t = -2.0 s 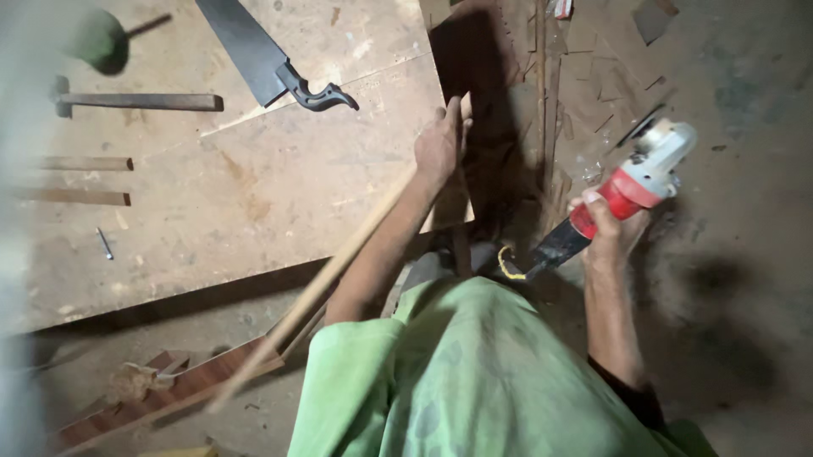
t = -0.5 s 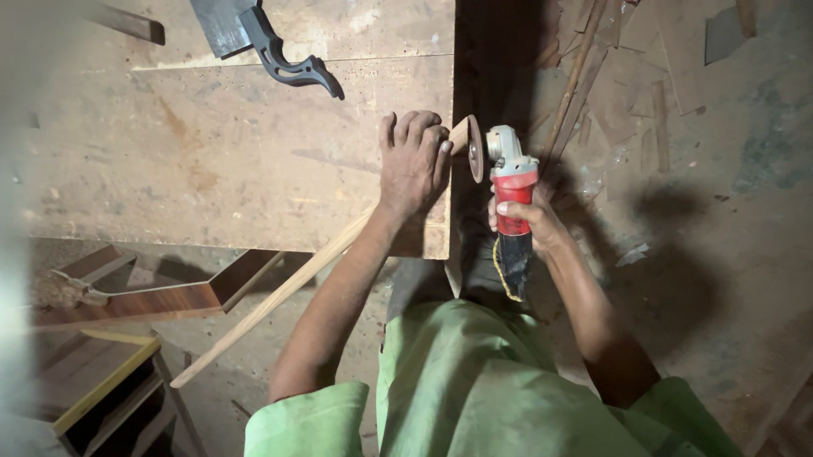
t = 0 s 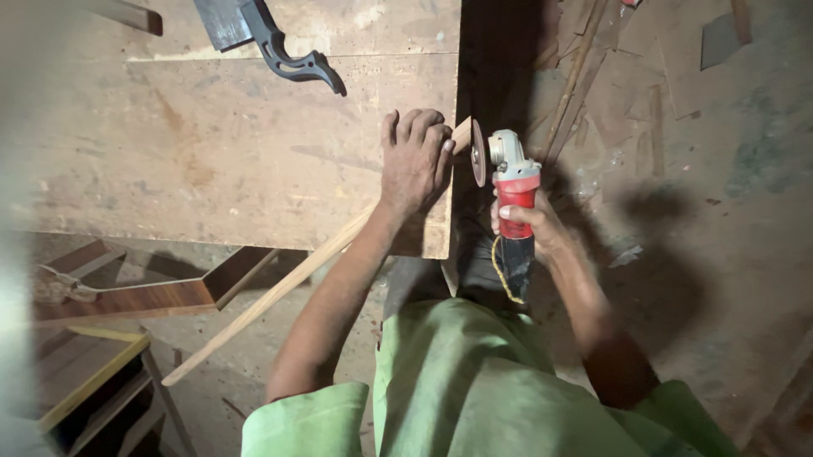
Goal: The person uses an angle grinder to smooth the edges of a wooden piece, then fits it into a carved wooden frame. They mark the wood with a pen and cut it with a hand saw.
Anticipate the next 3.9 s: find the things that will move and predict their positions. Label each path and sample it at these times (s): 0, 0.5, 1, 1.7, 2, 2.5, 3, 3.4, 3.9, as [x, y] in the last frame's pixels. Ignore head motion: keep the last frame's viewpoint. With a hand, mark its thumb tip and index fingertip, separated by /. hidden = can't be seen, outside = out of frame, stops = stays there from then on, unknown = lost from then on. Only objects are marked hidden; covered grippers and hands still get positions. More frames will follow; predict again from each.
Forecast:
red angle grinder: [514, 206] [521, 203] [521, 204] [521, 203] [522, 203] [523, 204] [526, 203] stops
long light wooden strip: [321, 255] [315, 254] [313, 257] [310, 259] stops

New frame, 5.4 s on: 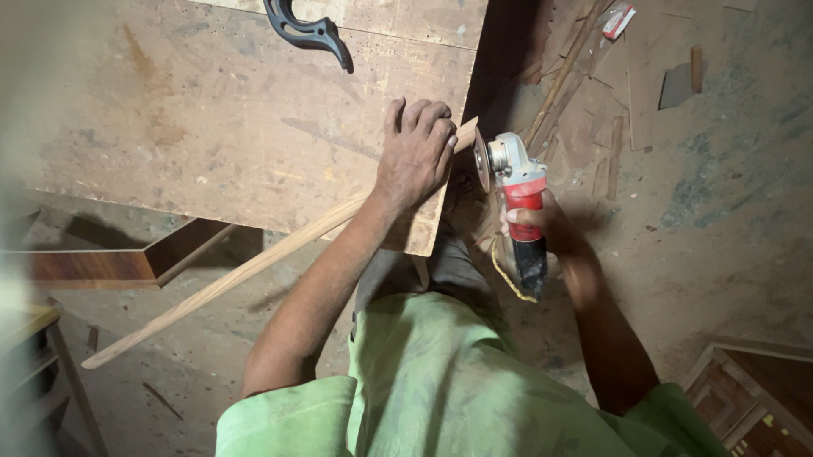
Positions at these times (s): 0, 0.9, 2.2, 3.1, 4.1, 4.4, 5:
red angle grinder: [523, 208] [527, 208] [530, 208] [533, 206] [537, 204] stops
right hand: [514, 216]/[504, 197] [517, 215]/[508, 196] [523, 216]/[515, 198] [529, 215]/[522, 193] [529, 214]/[521, 197] [532, 215]/[520, 190] [534, 211]/[525, 190]

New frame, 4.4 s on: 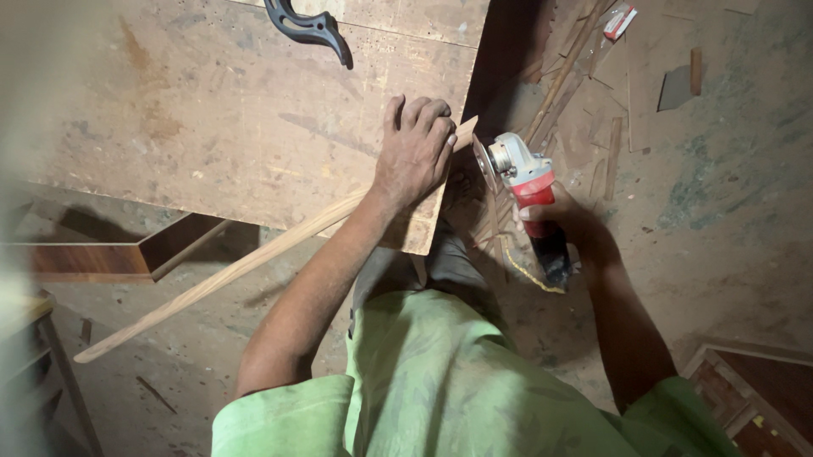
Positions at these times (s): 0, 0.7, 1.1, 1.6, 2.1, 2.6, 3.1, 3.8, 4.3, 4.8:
red angle grinder: [535, 203] [538, 201] [541, 199] [548, 191] [548, 191] [548, 191] [548, 192] [550, 197] [515, 204] [507, 207]
right hand: [529, 214]/[519, 190] [532, 211]/[523, 189] [533, 210]/[526, 194] [540, 205]/[530, 180] [541, 206]/[531, 183] [539, 205]/[529, 180] [540, 205]/[530, 181] [540, 209]/[532, 189] [505, 212]/[497, 191] [497, 214]/[489, 192]

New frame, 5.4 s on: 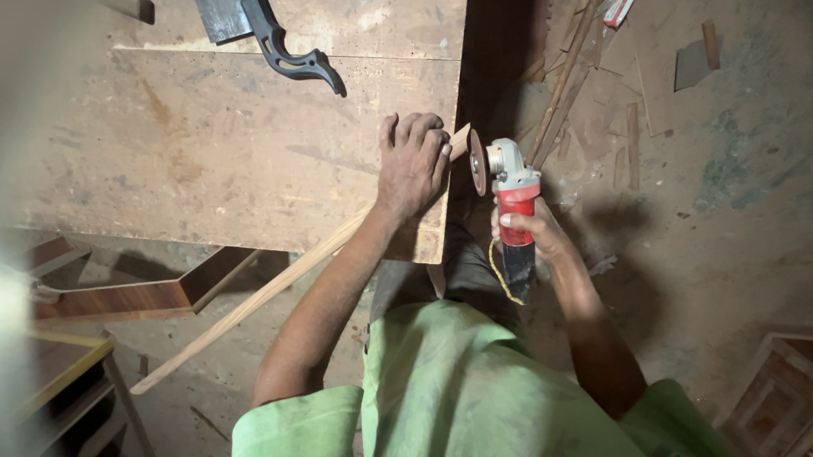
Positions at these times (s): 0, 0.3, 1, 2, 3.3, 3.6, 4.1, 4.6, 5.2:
red angle grinder: [516, 212] [513, 209] [513, 210] [511, 209] [522, 208] [524, 212] [524, 205] [528, 206] [547, 202]
right hand: [506, 220]/[496, 198] [504, 216]/[494, 196] [504, 218]/[493, 190] [501, 216]/[492, 190] [511, 217]/[502, 199] [513, 221]/[503, 197] [516, 214]/[504, 190] [518, 215]/[507, 191] [541, 215]/[528, 190]

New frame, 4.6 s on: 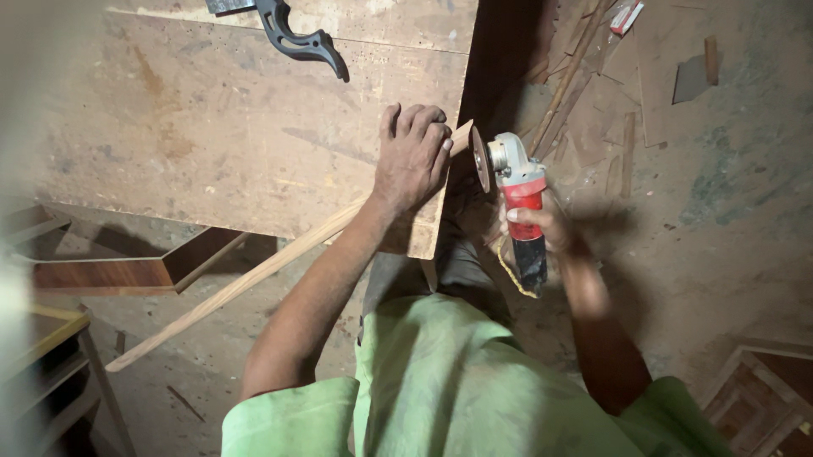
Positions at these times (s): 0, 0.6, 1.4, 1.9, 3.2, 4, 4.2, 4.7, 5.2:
red angle grinder: [523, 207] [542, 204] [539, 199] [534, 203] [526, 197] [545, 193] stops
right hand: [513, 215]/[503, 190] [535, 217]/[524, 191] [533, 210]/[519, 189] [525, 214]/[510, 192] [519, 206]/[505, 179] [537, 206]/[525, 185] [529, 206]/[516, 184] [530, 206]/[517, 186] [535, 209]/[521, 188]

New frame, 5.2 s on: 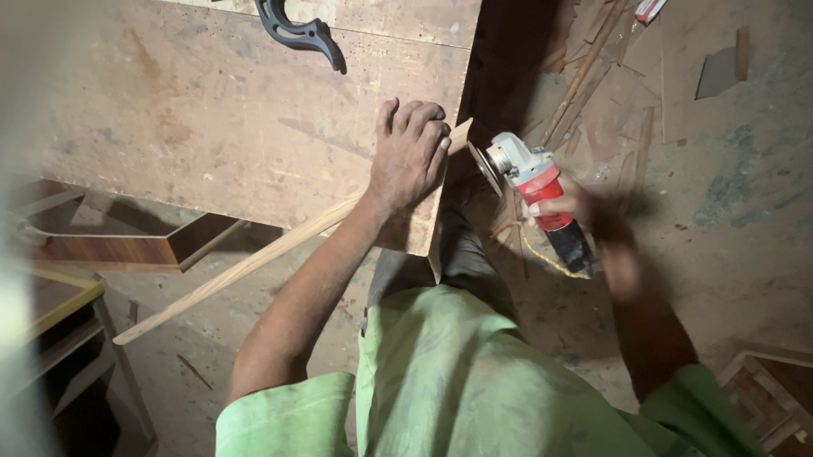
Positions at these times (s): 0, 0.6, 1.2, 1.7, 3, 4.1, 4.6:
red angle grinder: [544, 198] [553, 204] [564, 265] [490, 275] [349, 160] [276, 264] [276, 264]
long light wooden strip: [296, 235] [294, 235] [293, 242] [214, 116] [194, 146] [178, 288] [24, 321]
left hand: [447, 139]/[445, 127] [445, 139]/[443, 126] [413, 182]/[402, 147] outside [392, 224]/[347, 165] [222, 301]/[193, 288] [99, 335]/[53, 346]
right hand: [534, 211]/[521, 187] [544, 215]/[536, 189] [552, 260]/[553, 233] [494, 268]/[501, 233] [364, 156]/[380, 120] [256, 243]/[274, 210] [56, 311]/[37, 295]

